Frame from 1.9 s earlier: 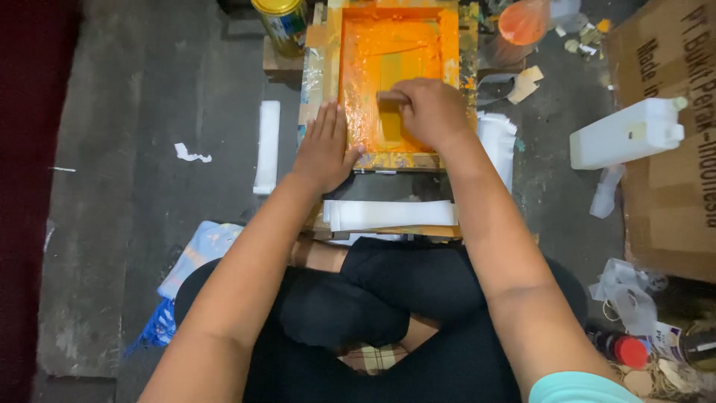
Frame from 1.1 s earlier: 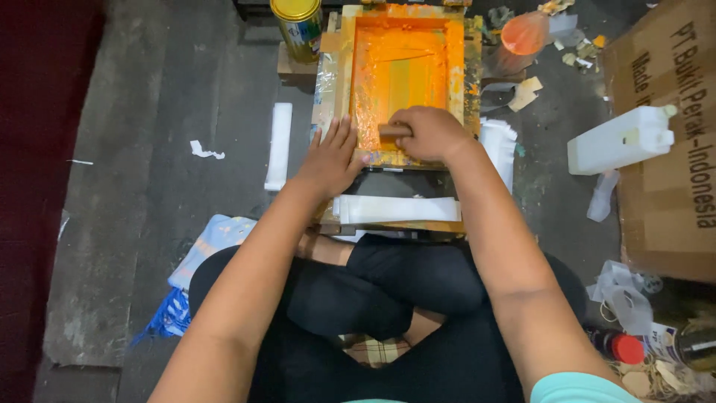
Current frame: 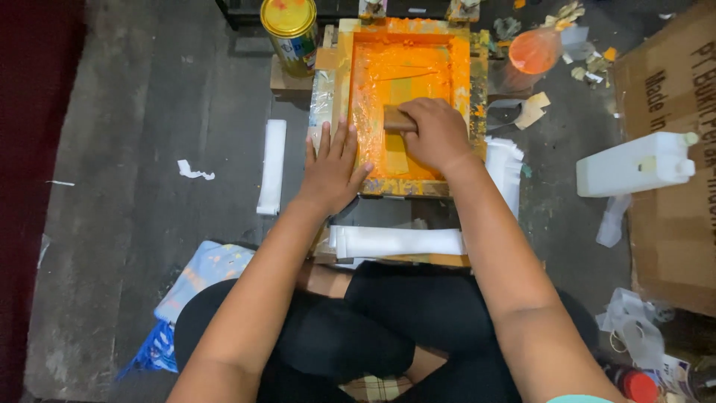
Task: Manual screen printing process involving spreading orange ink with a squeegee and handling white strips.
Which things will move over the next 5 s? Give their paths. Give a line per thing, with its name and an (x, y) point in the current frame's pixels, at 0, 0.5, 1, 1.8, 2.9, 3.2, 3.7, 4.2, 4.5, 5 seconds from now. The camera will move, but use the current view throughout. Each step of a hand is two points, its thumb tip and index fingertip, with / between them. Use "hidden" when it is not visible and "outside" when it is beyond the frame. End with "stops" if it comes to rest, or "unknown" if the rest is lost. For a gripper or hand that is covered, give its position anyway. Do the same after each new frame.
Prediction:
wooden squeegee: (408, 120) (408, 161) (410, 114) (408, 139) (404, 98) (406, 118) (405, 144) (406, 88) (399, 97) (401, 137)
left hand: (370, 161)/(351, 128) (366, 186)/(347, 156) (366, 160)/(343, 125) (370, 170)/(345, 135) (368, 123)/(346, 87) (369, 147)/(343, 114) (364, 181)/(339, 148) (365, 140)/(340, 103) (366, 131)/(342, 92) (367, 179)/(341, 143)
right hand: (412, 133)/(400, 109) (409, 173)/(402, 162) (421, 120)/(408, 114) (411, 149)/(402, 131) (410, 108)/(402, 82) (412, 130)/(400, 108) (411, 146)/(419, 154) (411, 97)/(404, 80) (402, 109)/(398, 85) (404, 150)/(398, 128)

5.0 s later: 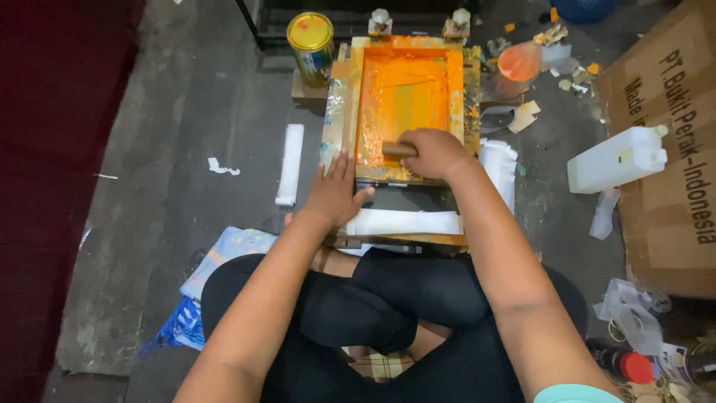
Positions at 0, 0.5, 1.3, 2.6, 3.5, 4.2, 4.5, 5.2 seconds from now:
wooden squeegee: (405, 150) (407, 137) (407, 128) (408, 119) (409, 136) (405, 119) (407, 139) (407, 117)
left hand: (374, 188)/(350, 157) (373, 181)/(349, 152) (372, 157)/(352, 132) (376, 146)/(353, 120) (372, 181)/(348, 155) (374, 152)/(353, 120) (372, 175)/(351, 144) (371, 165)/(348, 133)
right hand: (407, 161)/(402, 143) (414, 139)/(407, 136) (415, 138)/(403, 121) (415, 131)/(405, 112) (413, 139)/(405, 134) (410, 130)/(404, 110) (415, 150)/(405, 130) (419, 125)/(407, 109)

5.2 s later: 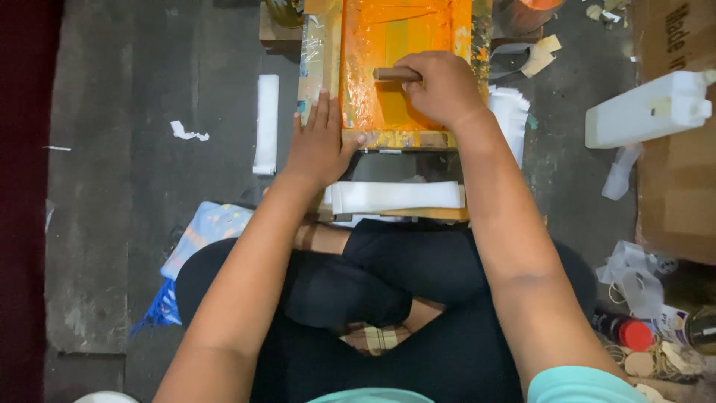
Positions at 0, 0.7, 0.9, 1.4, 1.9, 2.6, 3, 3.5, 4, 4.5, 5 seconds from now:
wooden squeegee: (401, 76) (399, 85) (399, 110) (398, 92) (393, 65) (398, 118) (397, 87) (396, 71) (399, 108) (398, 95) (402, 66)
left hand: (359, 136)/(331, 97) (362, 126)/(334, 85) (361, 156)/(332, 116) (360, 150)/(331, 115) (363, 110)/(332, 69) (358, 158)/(329, 120) (358, 142)/(329, 108) (360, 113)/(326, 73) (358, 148)/(328, 110) (359, 130)/(328, 95) (358, 109)/(328, 73)
right hand: (414, 87)/(400, 66) (414, 99)/(395, 75) (407, 119)/(393, 96) (407, 98)/(396, 90) (405, 80)/(393, 48) (404, 125)/(391, 108) (409, 91)/(397, 88) (406, 85)/(390, 53) (402, 120)/(389, 101) (405, 99)/(391, 87) (408, 80)/(395, 59)

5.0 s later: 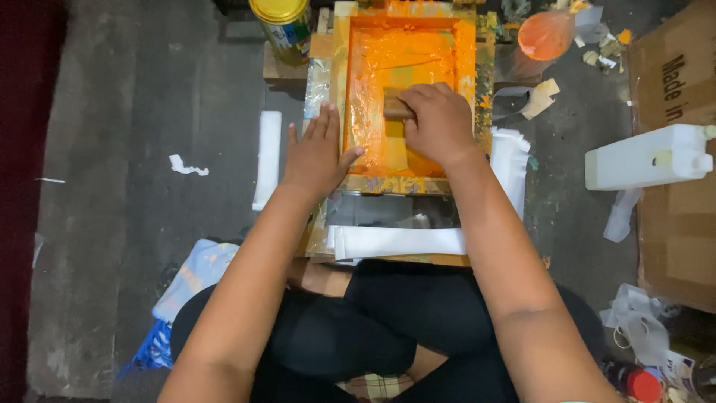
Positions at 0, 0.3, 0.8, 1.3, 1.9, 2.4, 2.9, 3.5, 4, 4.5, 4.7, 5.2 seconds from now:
wooden squeegee: (407, 105) (404, 135) (404, 136) (401, 100) (399, 161) (402, 128) (403, 108) (420, 169) (455, 158) (448, 168) (449, 167) (466, 143)
left hand: (362, 146)/(332, 108) (354, 175)/(334, 139) (355, 183)/(332, 149) (362, 142)/(333, 107) (359, 197)/(333, 157) (359, 176)/(333, 138) (363, 144)/(336, 108) (364, 193)/(344, 158) (344, 178)/(326, 153) (344, 179)/(325, 152) (343, 177)/(325, 153) (306, 157)/(317, 164)
right hand: (413, 120)/(400, 98) (406, 145)/(396, 126) (406, 140)/(400, 122) (401, 116)/(393, 87) (400, 164)/(390, 153) (408, 135)/(397, 117) (400, 121)/(392, 94) (426, 175)/(412, 159) (461, 172)/(444, 145) (429, 190)/(420, 146) (429, 190)/(422, 146) (430, 171)/(436, 140)

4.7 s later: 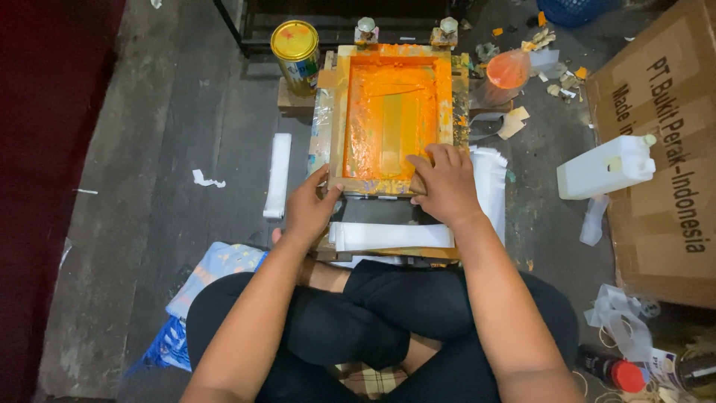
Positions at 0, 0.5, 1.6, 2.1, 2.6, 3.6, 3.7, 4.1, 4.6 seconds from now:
wooden squeegee: (432, 178) (441, 153) (454, 123) (455, 127) (432, 169) (424, 170) stops
wooden printing screen with orange ink: (393, 119) (391, 108) (394, 96) (394, 98) (390, 117) stops
translucent white strip: hidden (387, 189) (389, 171) (387, 181) (376, 198) (396, 174) (397, 174) (408, 183) (407, 184)
left hand: (340, 186)/(325, 167) (309, 170)/(318, 177) (381, 201)/(393, 186) (350, 213)/(365, 199) (326, 192)/(330, 184) (338, 181)/(341, 179) (343, 183)/(345, 183) (360, 196)/(359, 196) (358, 192)/(356, 196)
right hand: (416, 200)/(408, 162) (415, 180)/(417, 152) (419, 151)/(442, 121) (419, 156)/(438, 127) (414, 184)/(412, 161) (379, 174)/(374, 180) (373, 176)/(370, 183) (365, 187)/(366, 198) (366, 190)/(366, 202)

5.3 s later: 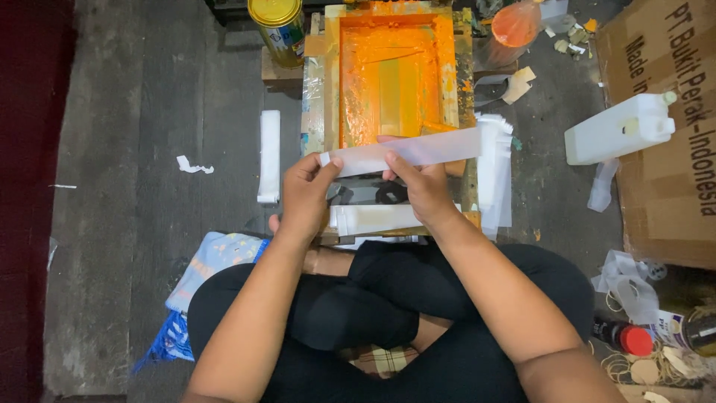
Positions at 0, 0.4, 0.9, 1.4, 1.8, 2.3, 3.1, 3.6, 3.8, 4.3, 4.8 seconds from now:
translucent white strip: (402, 152) (395, 149) (387, 138) (375, 133) (371, 133) (374, 137) (364, 139) (350, 143) (340, 153) (334, 167) (330, 171)
left hand: (340, 161)/(344, 168) (331, 159)/(334, 164) (325, 152)/(328, 155) (312, 147)/(309, 138) (303, 151)/(307, 140) (310, 158)/(308, 136) (264, 147)/(288, 114) (270, 150)/(289, 112) (311, 161)/(321, 122) (363, 176)/(356, 140) (366, 177)/(362, 148)
right hand: (385, 151)/(384, 156) (395, 147)/(391, 138) (417, 132)/(408, 135) (439, 121)/(434, 114) (439, 126)/(432, 115) (427, 133)/(431, 120) (424, 136)/(430, 129) (413, 142)/(419, 135) (402, 149)/(407, 140) (384, 169)/(391, 155) (374, 182)/(378, 168)

